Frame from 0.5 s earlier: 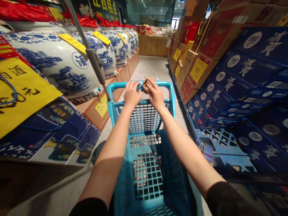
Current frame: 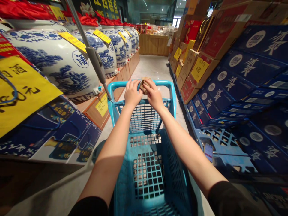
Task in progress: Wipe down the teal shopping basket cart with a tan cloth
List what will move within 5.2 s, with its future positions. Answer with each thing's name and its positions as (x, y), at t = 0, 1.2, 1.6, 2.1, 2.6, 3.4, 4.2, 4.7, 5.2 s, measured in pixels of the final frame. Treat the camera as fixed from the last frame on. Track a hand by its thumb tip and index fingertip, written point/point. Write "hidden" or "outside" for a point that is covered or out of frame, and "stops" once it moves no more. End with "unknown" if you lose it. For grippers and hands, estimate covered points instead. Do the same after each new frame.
tan cloth: (144, 85) (130, 79) (135, 80) (137, 84) (136, 84) (144, 87) (137, 85) (132, 83) (132, 84)
left hand: (139, 90)/(141, 82) (133, 85)/(135, 80) (132, 89)/(137, 75) (134, 89)/(142, 81) (134, 89)/(142, 81) (140, 89)/(148, 85) (131, 89)/(139, 80) (131, 88)/(137, 80) (128, 88)/(135, 81)
right hand: (148, 91)/(141, 84) (140, 93)/(135, 82) (142, 89)/(138, 85) (143, 89)/(139, 87) (144, 89)/(142, 83) (146, 88)/(143, 83) (150, 89)/(145, 83) (157, 87)/(153, 82) (155, 88)/(152, 84)

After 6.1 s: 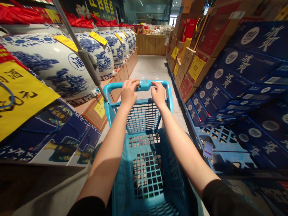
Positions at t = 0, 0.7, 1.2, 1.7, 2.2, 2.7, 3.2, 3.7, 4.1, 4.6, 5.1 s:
tan cloth: (137, 87) (130, 101) (151, 100) (140, 101) (143, 101) (151, 102) (140, 101) (142, 103) (140, 101) (142, 102) (143, 104)
left hand: (131, 89)/(140, 84) (127, 102)/(135, 96) (147, 104)/(156, 99) (136, 104)/(144, 99) (143, 104)/(147, 99) (148, 105)/(154, 100) (137, 104)/(143, 101) (136, 104)/(145, 101) (134, 105)/(142, 101) (135, 105)/(144, 101) (137, 105)/(147, 102)
right hand: (153, 88)/(149, 83) (155, 87)/(150, 83) (162, 97)/(158, 93) (160, 99)/(155, 94) (156, 95)/(153, 94) (156, 95)/(154, 94) (157, 97)/(153, 97) (158, 99)/(154, 98) (159, 100)/(154, 98) (159, 100)/(154, 99) (161, 100)/(155, 101)

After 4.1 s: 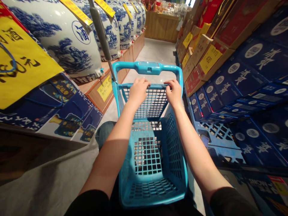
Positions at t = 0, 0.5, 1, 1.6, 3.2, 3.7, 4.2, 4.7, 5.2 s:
tan cloth: (148, 86) (149, 87) (151, 89) (142, 86) (144, 84) (130, 86) (131, 83) (132, 80) (137, 81)
teal shopping basket cart: (147, 131) (147, 131) (147, 132) (147, 131) (147, 122) (147, 127) (146, 130) stops
left hand: (142, 89)/(150, 87) (143, 89)/(151, 87) (145, 89)/(154, 88) (139, 88)/(148, 85) (143, 87)/(148, 83) (131, 88)/(133, 84) (133, 88)/(139, 83) (130, 85)/(139, 79) (137, 85)/(142, 78)
right hand: (167, 87)/(162, 85) (168, 87)/(162, 86) (169, 88)/(163, 88) (168, 90)/(162, 91) (200, 137)/(202, 137) (204, 111)/(200, 106) (153, 86)/(148, 80) (157, 87)/(152, 84) (163, 87)/(157, 81)

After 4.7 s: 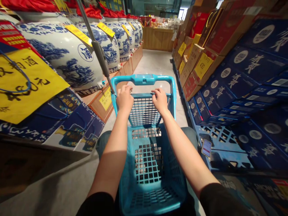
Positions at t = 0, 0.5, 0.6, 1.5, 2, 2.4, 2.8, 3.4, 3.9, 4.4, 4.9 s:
tan cloth: (130, 91) (135, 91) (143, 94) (156, 96) (152, 101) (155, 92) (152, 93) (147, 94) (151, 94) (151, 93) (150, 90)
left hand: (129, 95)/(137, 89) (136, 95)/(140, 88) (141, 97)/(146, 91) (149, 96)/(147, 87) (138, 93)/(142, 91) (151, 96)/(151, 97) (153, 95)/(146, 90) (143, 97)/(147, 90) (147, 96)/(149, 89) (133, 89)/(138, 88) (133, 90)/(138, 89)
right hand: (155, 96)/(150, 92) (160, 95)/(154, 90) (160, 95)/(154, 89) (162, 94)/(156, 91) (152, 98)/(147, 93) (155, 91)/(156, 87) (153, 90)/(152, 90) (148, 93)/(148, 88) (151, 90)/(153, 89) (152, 97)/(148, 95) (154, 96)/(150, 95)

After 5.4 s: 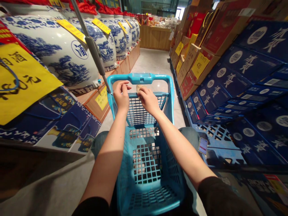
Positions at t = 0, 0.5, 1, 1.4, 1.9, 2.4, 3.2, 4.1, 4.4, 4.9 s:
tan cloth: (140, 89) (143, 90) (146, 89) (135, 89) (133, 88) (129, 87) (133, 89) (139, 88) (150, 88) (150, 88)
left hand: (124, 83)/(128, 84) (127, 84)/(130, 87) (129, 85)/(132, 89) (120, 82)/(124, 85) (120, 82)/(124, 85) (119, 83)/(123, 86) (116, 82)/(119, 86) (118, 83)/(121, 87) (137, 93)/(137, 99) (141, 116)/(141, 112)
right hand: (145, 97)/(138, 96) (147, 96)/(141, 95) (147, 95)/(142, 94) (135, 100)/(131, 97) (134, 98)/(127, 95) (132, 99)/(125, 96) (138, 99)/(132, 97) (141, 97)/(136, 94) (151, 92)/(146, 89) (151, 93)/(146, 89)

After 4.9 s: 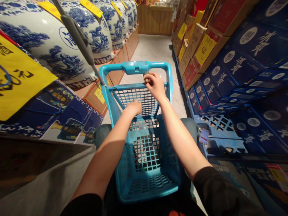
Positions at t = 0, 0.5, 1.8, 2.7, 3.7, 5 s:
tan cloth: (147, 78) (147, 80) (149, 80) (153, 86) (145, 89) (143, 90)
teal shopping basket cart: (144, 130) (144, 130) (145, 132) (144, 134) (143, 134) (143, 139)
teal hinged lattice cart flap: (140, 102) (141, 107) (142, 118) (140, 120) (141, 120) (139, 125)
left hand: (140, 108)/(140, 105) (142, 115)/(141, 105) (138, 114)/(140, 109) (134, 114)/(140, 110) (133, 114)/(139, 110) (134, 120)/(140, 115)
right hand: (149, 84)/(143, 80) (148, 85)/(142, 81) (151, 88)/(145, 84) (154, 97)/(147, 94) (151, 99)/(142, 99) (151, 101)/(142, 97)

